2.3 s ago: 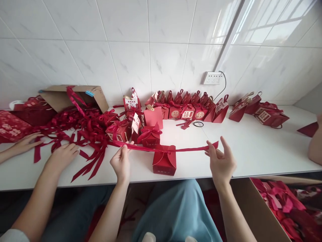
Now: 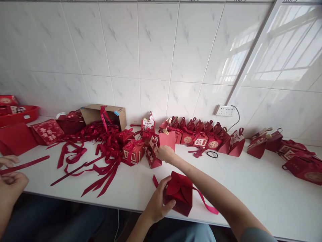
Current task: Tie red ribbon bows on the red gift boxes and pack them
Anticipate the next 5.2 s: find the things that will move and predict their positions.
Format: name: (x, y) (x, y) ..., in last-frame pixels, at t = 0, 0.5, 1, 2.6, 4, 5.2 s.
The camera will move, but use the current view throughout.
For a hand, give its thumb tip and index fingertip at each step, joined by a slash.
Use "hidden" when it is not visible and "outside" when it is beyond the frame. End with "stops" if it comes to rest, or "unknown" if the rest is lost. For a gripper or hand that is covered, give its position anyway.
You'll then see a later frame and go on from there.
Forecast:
square red gift box with petal lid: (179, 194) (180, 190) (179, 189) (182, 186) (186, 194) (190, 203)
red satin ribbon: (182, 187) (182, 184) (181, 184) (183, 184) (185, 190) (186, 173)
triangular red gift box with illustrated front and tag: (153, 153) (226, 165) (305, 174) stops
left hand: (174, 201)/(171, 178) (172, 198)/(170, 176) (171, 197)/(169, 176) (170, 191)/(168, 174) (170, 185)/(165, 195) (171, 157)/(180, 155)
right hand: (156, 152)/(157, 155) (240, 160)/(239, 163) (228, 147)/(224, 147) (241, 166)/(241, 166) (199, 193)/(204, 197) (213, 165)/(194, 163)

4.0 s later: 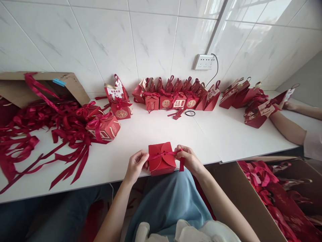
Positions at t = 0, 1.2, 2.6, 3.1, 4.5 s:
square red gift box with petal lid: (162, 159) (151, 172) (159, 164) (160, 167) (159, 169)
red satin ribbon: (163, 154) (156, 142) (160, 161) (159, 163) (159, 156)
left hand: (148, 153)/(145, 162) (135, 128)/(149, 123) (152, 174)/(147, 186) (144, 165)/(140, 175) (157, 155)/(159, 159)
right hand: (175, 153)/(181, 154) (186, 125)/(166, 128) (170, 152)/(175, 159) (174, 160)/(180, 165) (160, 158)/(156, 160)

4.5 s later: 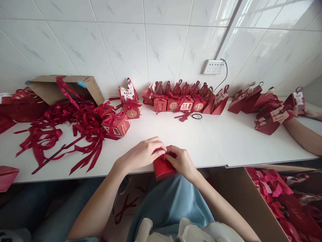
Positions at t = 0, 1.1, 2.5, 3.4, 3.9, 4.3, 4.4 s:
left hand: (163, 151)/(165, 155) (163, 153)/(165, 154) (158, 148)/(158, 159) (152, 160)/(153, 165) (154, 157)/(153, 164) (151, 156)/(148, 166) (150, 156)/(147, 166)
right hand: (166, 155)/(162, 156) (166, 151)/(167, 152) (169, 154)/(166, 158) (174, 155)/(176, 157) (166, 155)/(177, 166) (170, 154)/(177, 162) (171, 154)/(176, 161)

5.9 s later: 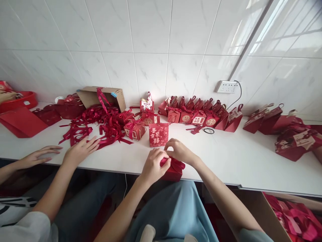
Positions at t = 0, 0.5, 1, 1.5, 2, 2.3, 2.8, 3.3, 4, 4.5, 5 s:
square red gift box with petal lid: (173, 168) (175, 168) (174, 165) (173, 164) (175, 164) (174, 164) (171, 164) (171, 163) (175, 162) (174, 162) (184, 162)
red satin ribbon: (173, 162) (175, 163) (175, 162) (175, 159) (177, 157) (177, 157) (171, 159) (171, 160) (176, 156) (177, 157) (185, 160)
left hand: (167, 157)/(167, 161) (169, 162)/(174, 159) (170, 160)/(174, 160) (171, 159)/(173, 160) (173, 160)/(176, 157) (173, 159)/(176, 154) (162, 158)/(156, 168) (161, 160)/(156, 167) (134, 162)/(142, 166) (165, 153)/(162, 160) (156, 158)/(159, 164)
right hand: (165, 150)/(165, 152) (164, 150)/(165, 151) (184, 151)/(185, 166) (175, 145)/(177, 149) (195, 151)/(192, 156) (185, 159)/(191, 171) (180, 159)/(188, 171) (182, 158)/(188, 168) (205, 161)/(205, 158) (173, 175)/(190, 154) (187, 177)/(198, 146)

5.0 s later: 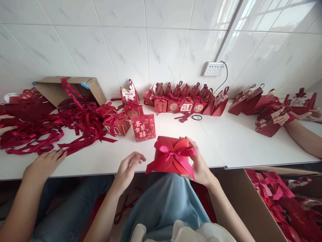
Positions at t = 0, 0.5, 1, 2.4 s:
square red gift box with petal lid: (172, 156) (185, 159) (194, 164) outside
red satin ribbon: (172, 154) (190, 166) (201, 172) outside
left hand: (140, 157)/(145, 161) (187, 185)/(193, 186) (205, 205)/(212, 208) (203, 164)/(208, 156)
right hand: (175, 172)/(184, 138) (186, 174)/(208, 140) (196, 177)/(223, 145) outside

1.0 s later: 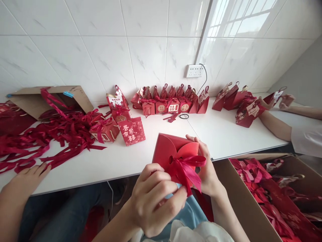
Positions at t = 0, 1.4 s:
square red gift box with petal lid: (176, 159) (305, 192)
red satin ribbon: (182, 165) (306, 184)
left hand: (183, 193)/(188, 194) (193, 159)/(197, 152)
right hand: (179, 170)/(197, 138) (287, 203)/outside

